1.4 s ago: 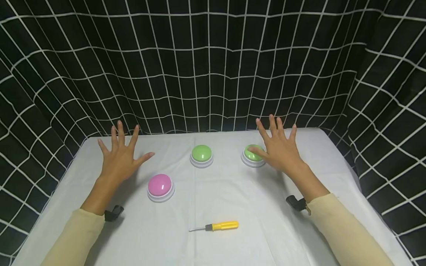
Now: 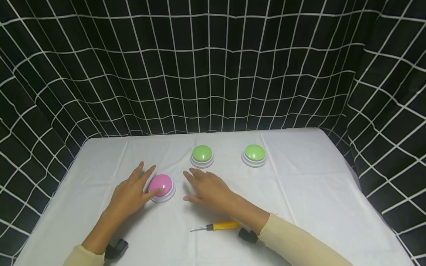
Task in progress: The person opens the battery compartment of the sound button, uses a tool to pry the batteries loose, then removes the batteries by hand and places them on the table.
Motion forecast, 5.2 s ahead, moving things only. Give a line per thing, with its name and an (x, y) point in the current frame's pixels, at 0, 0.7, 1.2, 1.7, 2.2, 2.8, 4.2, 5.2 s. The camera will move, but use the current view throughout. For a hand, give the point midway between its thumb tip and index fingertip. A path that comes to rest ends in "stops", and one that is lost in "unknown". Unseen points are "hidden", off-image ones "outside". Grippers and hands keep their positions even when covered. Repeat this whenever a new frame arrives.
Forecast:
pink sound button with white base: (162, 188) (162, 188) (163, 187) (174, 182) (184, 179) (192, 179) (203, 184) (205, 190)
white battery cover: hidden hidden hidden hidden hidden (195, 185) (206, 190) (204, 196)
left hand: (172, 174) (174, 182) (177, 181) (186, 175) (192, 171) (198, 171) (210, 174) (215, 186)
right hand: (197, 179) (187, 188) (188, 186) (196, 176) (202, 172) (209, 169) (220, 174) (221, 177)

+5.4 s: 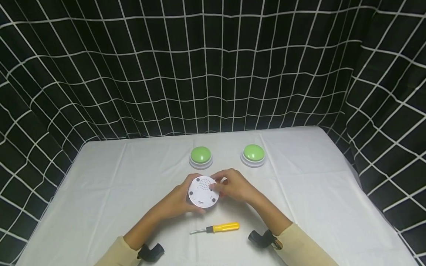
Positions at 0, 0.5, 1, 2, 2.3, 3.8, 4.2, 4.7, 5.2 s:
right hand: (220, 180) (221, 179) (219, 178) (214, 193) (214, 194) (215, 195) (216, 194) (218, 191) (223, 190)

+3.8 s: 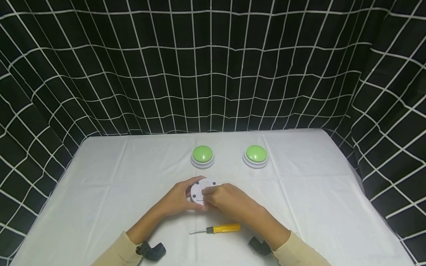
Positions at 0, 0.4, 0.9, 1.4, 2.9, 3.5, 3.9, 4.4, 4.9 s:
white battery cover: (201, 197) (201, 197) (201, 196) (203, 195) hidden (282, 178) stops
right hand: (217, 196) (218, 194) (220, 191) (225, 191) (293, 175) (293, 174) (292, 175) (290, 177) (275, 176)

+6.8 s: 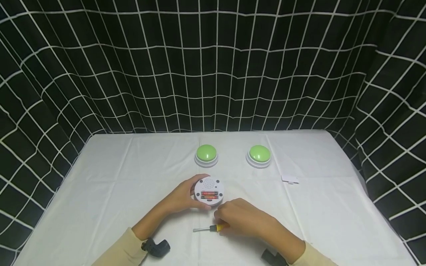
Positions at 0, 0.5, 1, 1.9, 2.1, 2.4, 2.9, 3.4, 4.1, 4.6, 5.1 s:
yellow-handled screwdriver: (218, 228) (219, 227) (221, 226) (234, 189) (237, 184) (237, 184) (235, 187) (235, 188) (233, 188) stops
right hand: (230, 221) (231, 220) (232, 217) (243, 187) stops

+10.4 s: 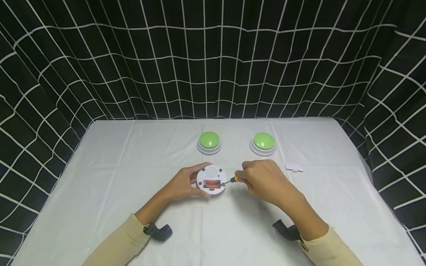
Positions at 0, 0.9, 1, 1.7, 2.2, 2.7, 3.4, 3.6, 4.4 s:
yellow-handled screwdriver: (236, 178) (230, 178) (231, 177) (235, 178) (235, 177) (236, 178) (232, 192) (227, 197) (214, 208)
right hand: (247, 178) (247, 175) (247, 175) (245, 175) (246, 175) (248, 176) (242, 189) (237, 193) (224, 202)

